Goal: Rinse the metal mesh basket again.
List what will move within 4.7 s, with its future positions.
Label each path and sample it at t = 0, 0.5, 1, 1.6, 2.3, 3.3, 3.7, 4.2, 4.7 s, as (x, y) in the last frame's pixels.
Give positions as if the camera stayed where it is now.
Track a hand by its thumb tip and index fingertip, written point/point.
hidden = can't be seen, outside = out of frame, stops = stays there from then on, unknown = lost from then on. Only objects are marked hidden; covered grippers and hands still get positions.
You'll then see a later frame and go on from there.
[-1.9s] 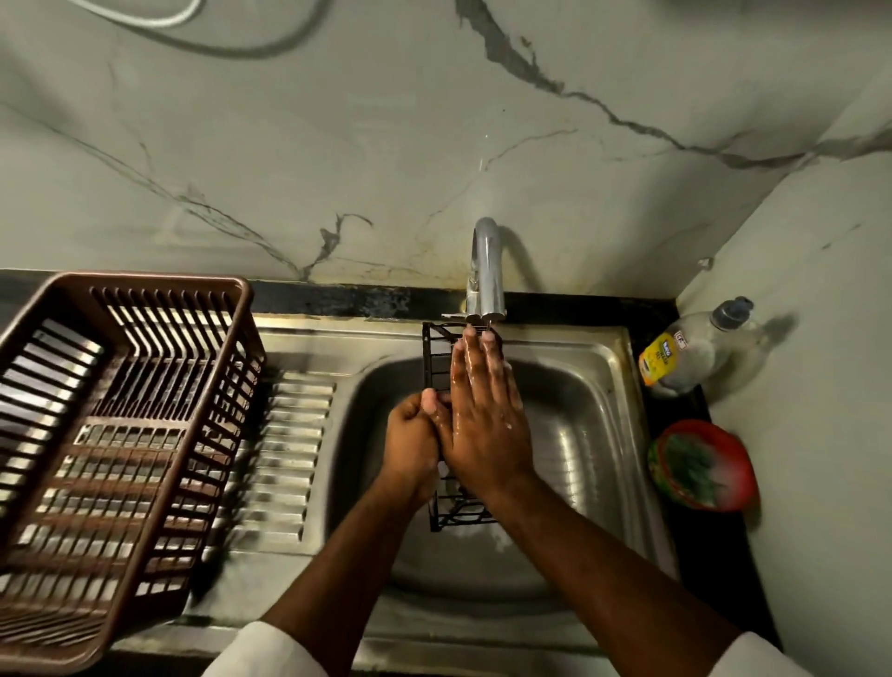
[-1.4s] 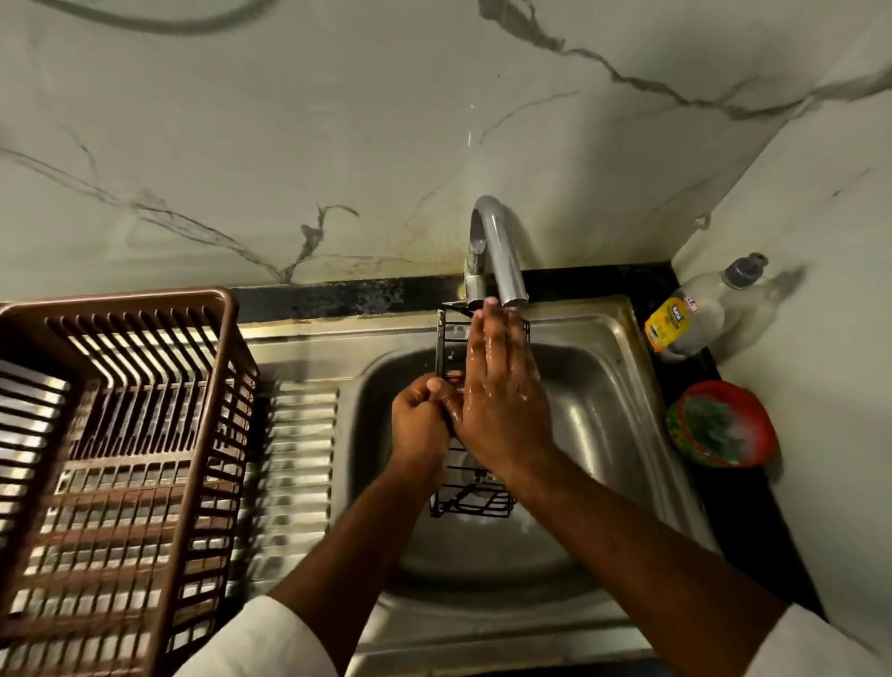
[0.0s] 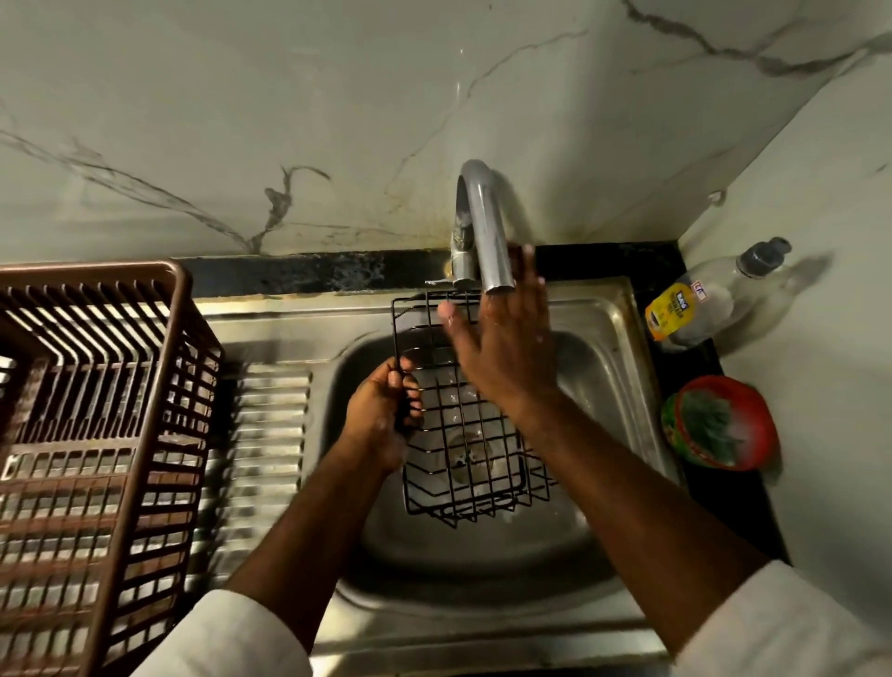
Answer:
black wire mesh basket: (468, 408) (458, 400) (464, 389) (478, 392) (508, 371) (514, 372) (537, 346) (514, 384) (523, 384)
left hand: (399, 378)/(413, 371) (387, 377)/(402, 363) (390, 357)/(408, 346) (416, 290)/(439, 302) (514, 349)/(503, 290) (514, 334)/(519, 274) (528, 359)/(540, 297) (531, 285)/(533, 221) (512, 353)/(518, 286)
right hand: (444, 304)/(498, 250) (458, 323)/(519, 271) (495, 305)/(543, 269) (541, 329)/(532, 339) (607, 311)/(554, 343) (602, 304)/(545, 331) (652, 311)/(593, 340) (616, 328)/(563, 366) (635, 343)/(589, 382)

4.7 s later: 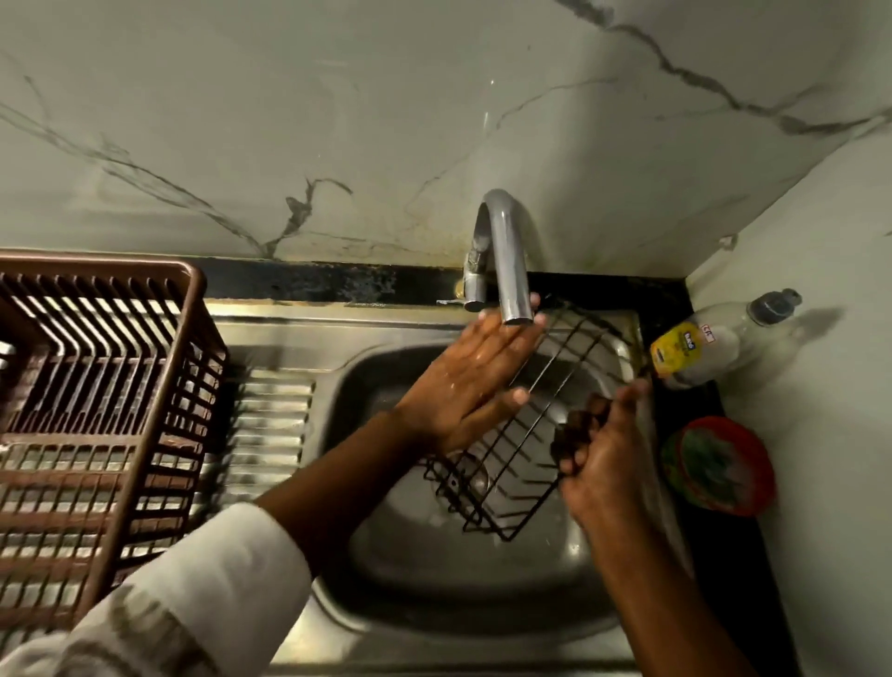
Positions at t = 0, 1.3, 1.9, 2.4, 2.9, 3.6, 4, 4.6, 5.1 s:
black wire mesh basket: (527, 412) (566, 370) (532, 413) (512, 449) (521, 459) (513, 463) (515, 465) (517, 459) (502, 474)
left hand: (519, 382)/(529, 314) (463, 374)/(454, 361) (464, 330)/(476, 310) (480, 348)/(497, 312) (532, 345)/(508, 322) (528, 328)/(500, 323) (554, 312)/(516, 342) (546, 335)/(512, 308) (537, 357)/(520, 354)
right hand: (641, 380)/(593, 416) (693, 385)/(626, 411) (702, 422)/(610, 416) (588, 425)/(557, 418) (568, 389)/(559, 453) (548, 408)/(537, 465) (554, 417)/(547, 478) (571, 408)/(533, 434) (547, 384)/(501, 410)

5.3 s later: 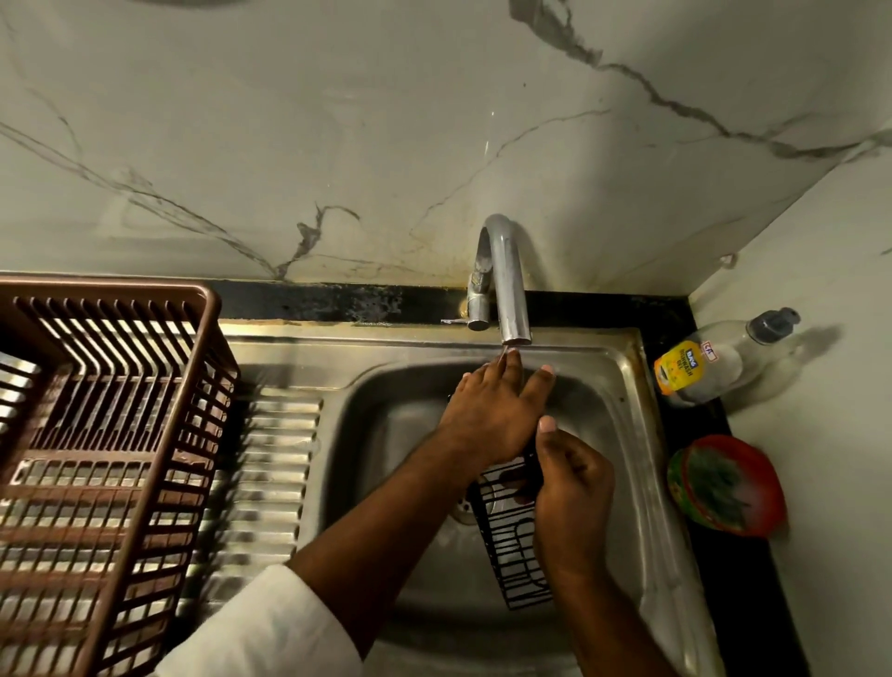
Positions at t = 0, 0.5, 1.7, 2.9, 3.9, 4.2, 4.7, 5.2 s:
black wire mesh basket: (510, 496) (523, 466) (499, 453) (522, 429) (555, 439) (548, 435) (514, 429) (500, 431)
left hand: (543, 401)/(537, 358) (544, 344)/(518, 363) (533, 338)/(521, 362) (509, 342)/(524, 347) (514, 331)/(503, 375) (543, 372)/(511, 373) (421, 368)/(444, 408) (383, 379)/(404, 409)
right hand: (547, 415)/(516, 443) (577, 411)/(546, 444) (544, 397)/(524, 443) (602, 370)/(571, 410) (648, 392)/(610, 444) (636, 385)/(606, 439) (625, 383)/(625, 431) (608, 353)/(570, 377)

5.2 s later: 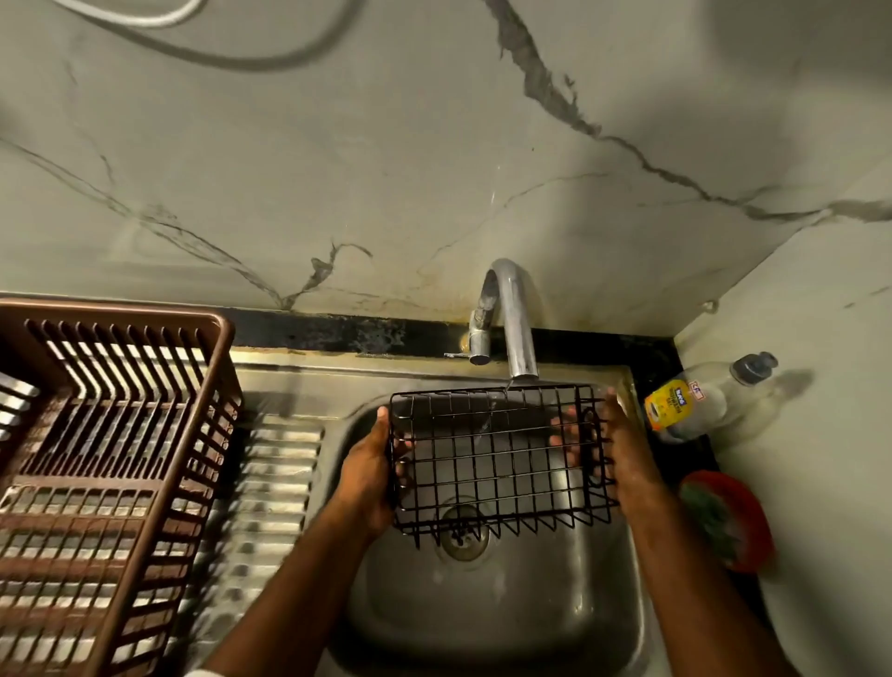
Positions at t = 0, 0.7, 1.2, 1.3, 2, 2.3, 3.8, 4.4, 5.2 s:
black wire mesh basket: (502, 463) (471, 455) (468, 443) (476, 446) (452, 441) (459, 445) (463, 446) (473, 446) (505, 521)
left hand: (389, 410)/(409, 440) (374, 419)/(390, 441) (367, 410)/(388, 430) (370, 412)/(396, 433) (357, 421)/(369, 438) (364, 427)/(374, 443) (426, 375)/(432, 403) (458, 375)/(465, 412) (492, 456)/(478, 445)
right hand: (604, 390)/(567, 412) (469, 372)/(535, 366) (441, 368)/(526, 363) (404, 390)/(496, 369) (435, 360)/(515, 347) (438, 363)/(514, 348) (496, 390)/(515, 370) (413, 523)/(446, 447) (558, 464)/(538, 461)

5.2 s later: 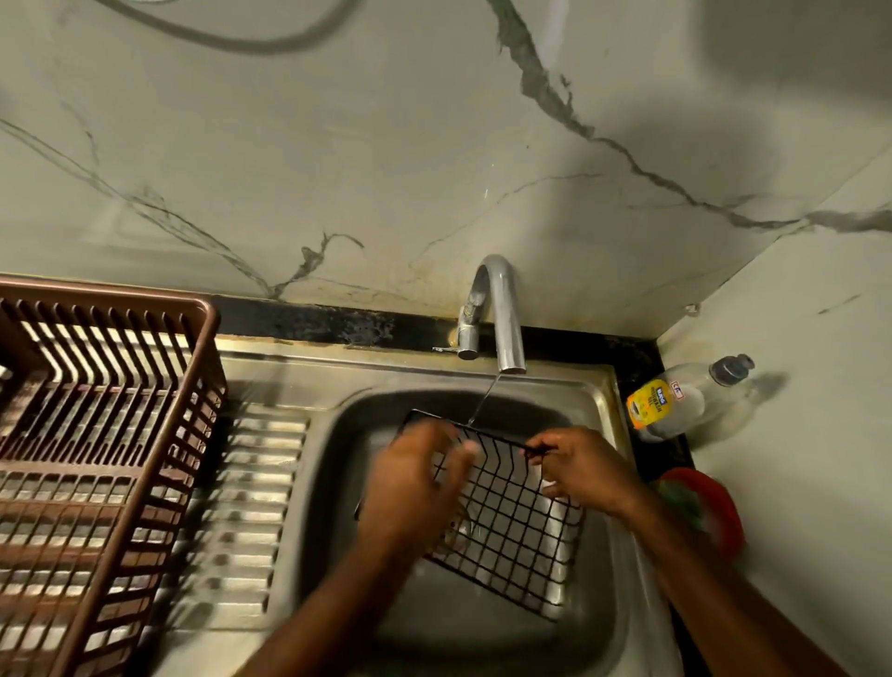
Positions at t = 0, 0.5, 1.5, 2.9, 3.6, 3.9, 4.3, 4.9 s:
black wire mesh basket: (488, 514) (497, 460) (510, 473) (457, 488) (496, 524) (492, 514) (493, 515) (476, 512)
left hand: (478, 448)/(464, 437) (409, 452)/(423, 420) (425, 466)/(445, 431) (361, 466)/(382, 473) (448, 465)/(464, 444) (442, 464)/(454, 431) (432, 471)/(444, 433) (425, 467)/(430, 432)
right hand: (542, 459)/(522, 455) (544, 406)/(541, 383) (423, 429)/(416, 424) (539, 423)/(535, 424) (480, 429)/(477, 426) (478, 409)/(476, 406) (461, 415)/(445, 409) (462, 397)/(463, 398)

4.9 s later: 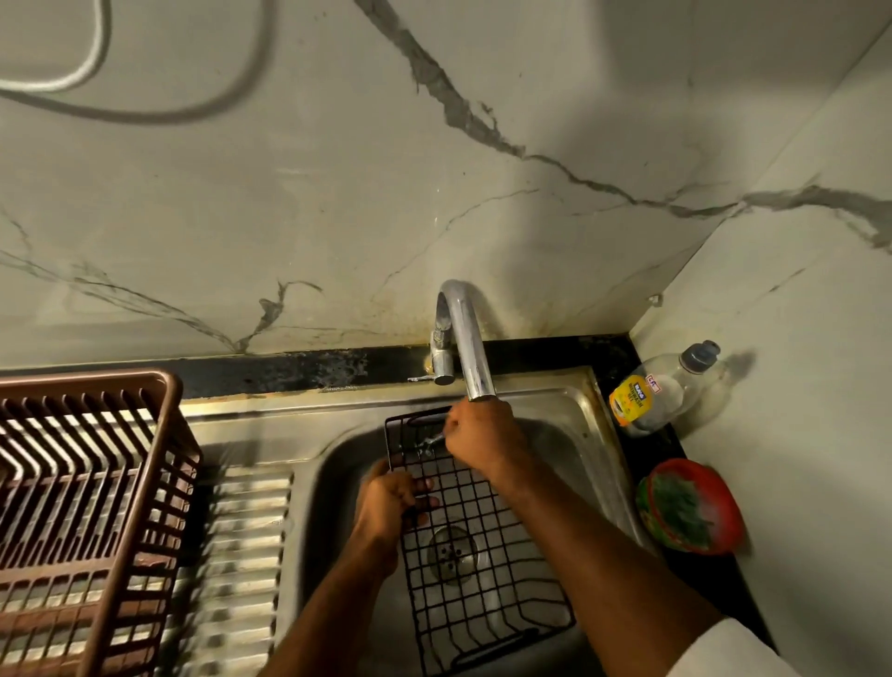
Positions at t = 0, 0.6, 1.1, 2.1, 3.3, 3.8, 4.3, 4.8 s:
black wire mesh basket: (474, 542) (472, 542) (462, 509) (456, 467) (475, 488) (473, 496) (434, 491) (447, 505)
left hand: (415, 505)/(417, 465) (413, 497)/(412, 451) (392, 476)/(405, 477) (372, 484)/(397, 445) (385, 491)/(409, 464) (383, 510)/(406, 471) (348, 517)/(363, 473) (350, 520)/(366, 521)
right hand: (443, 426)/(445, 425) (467, 421)/(472, 415) (493, 435)/(483, 420) (491, 424)/(491, 418) (493, 451)/(497, 446) (482, 459)/(488, 458) (509, 440)/(497, 411) (519, 427)/(501, 419)

